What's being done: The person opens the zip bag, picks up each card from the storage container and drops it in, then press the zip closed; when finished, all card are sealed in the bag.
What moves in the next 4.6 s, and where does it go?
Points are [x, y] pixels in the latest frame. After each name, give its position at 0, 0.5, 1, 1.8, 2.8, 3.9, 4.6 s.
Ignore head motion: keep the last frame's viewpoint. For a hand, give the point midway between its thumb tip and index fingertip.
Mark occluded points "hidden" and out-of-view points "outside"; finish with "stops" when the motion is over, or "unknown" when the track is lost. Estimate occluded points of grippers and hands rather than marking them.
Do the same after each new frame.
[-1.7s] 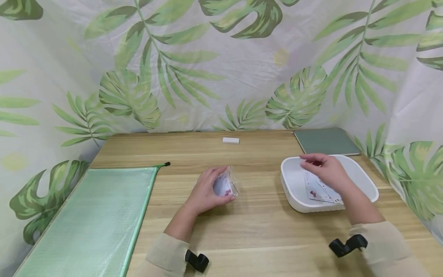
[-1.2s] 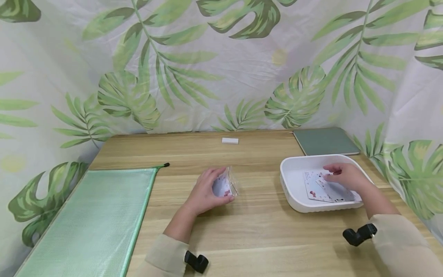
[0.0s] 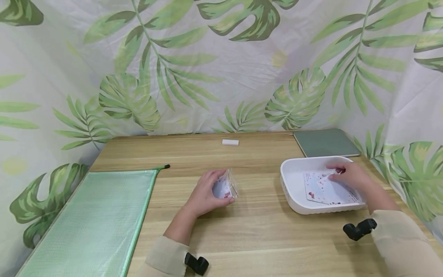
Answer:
white card with red cartoon print: [335, 189] [332, 185] [318, 173] [286, 156] [246, 178] [227, 185] hidden
right hand: [318, 172] [320, 162] [318, 159] [292, 152] [253, 176] [231, 184] [269, 170]

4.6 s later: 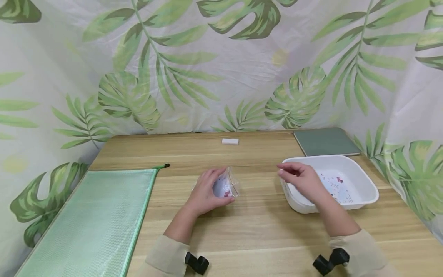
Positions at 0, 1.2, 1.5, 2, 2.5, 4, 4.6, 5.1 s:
white card with red cartoon print: [331, 186] [324, 187] [324, 188] [323, 186] [321, 181] [248, 176] [235, 180] [230, 183]
right hand: [269, 169] [297, 178] [298, 178] [304, 174] [311, 165] [255, 168] [243, 175] [234, 183]

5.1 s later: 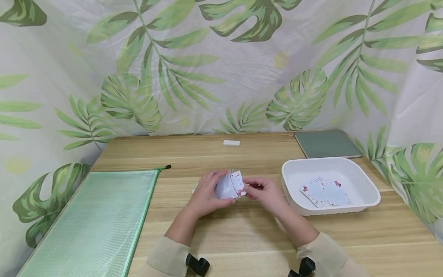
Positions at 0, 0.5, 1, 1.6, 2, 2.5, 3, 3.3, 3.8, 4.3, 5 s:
white card with red cartoon print: [335, 193] [335, 193] [335, 193] [335, 193] [334, 192] [334, 191] [334, 178] [315, 161] [271, 161] [250, 173] [238, 182]
right hand: [235, 184] [242, 182] [292, 165] [321, 180] [320, 183] [322, 180] [330, 166] [319, 155] [280, 157] [259, 169] [245, 177]

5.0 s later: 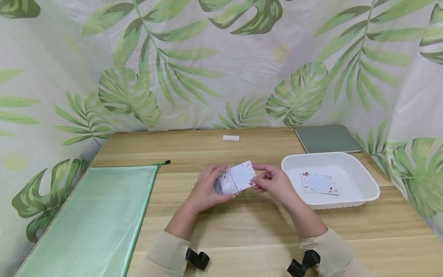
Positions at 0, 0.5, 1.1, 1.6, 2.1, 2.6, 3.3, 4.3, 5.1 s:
white card with red cartoon print: [320, 183] [320, 183] [320, 183] [320, 183] [320, 183] [318, 184] [321, 182] [293, 154] [253, 169]
right hand: [245, 173] [235, 180] [237, 178] [286, 162] [296, 178] [294, 179] [304, 165] [297, 146] [259, 167]

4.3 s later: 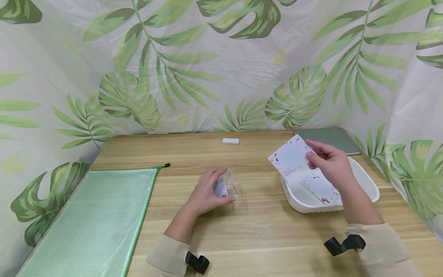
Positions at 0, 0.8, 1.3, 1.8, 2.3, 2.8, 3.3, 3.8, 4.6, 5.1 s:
white card with red cartoon print: [291, 156] [252, 172] [248, 178] [231, 183] [227, 185] hidden hidden hidden hidden hidden
right hand: [297, 148] [259, 170] [252, 176] [237, 181] [231, 185] [255, 172] [294, 160] [300, 175] [300, 177] [303, 170]

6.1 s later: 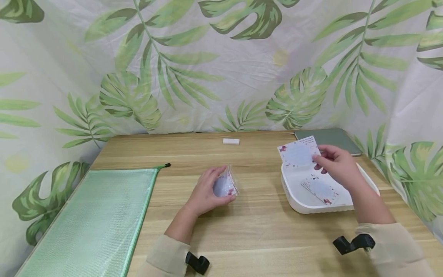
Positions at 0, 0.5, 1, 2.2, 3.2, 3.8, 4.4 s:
white card with red cartoon print: [299, 153] [270, 162] [253, 172] [229, 183] hidden hidden hidden
right hand: [303, 152] [277, 159] [260, 168] [233, 181] [273, 168] [299, 175] [299, 179]

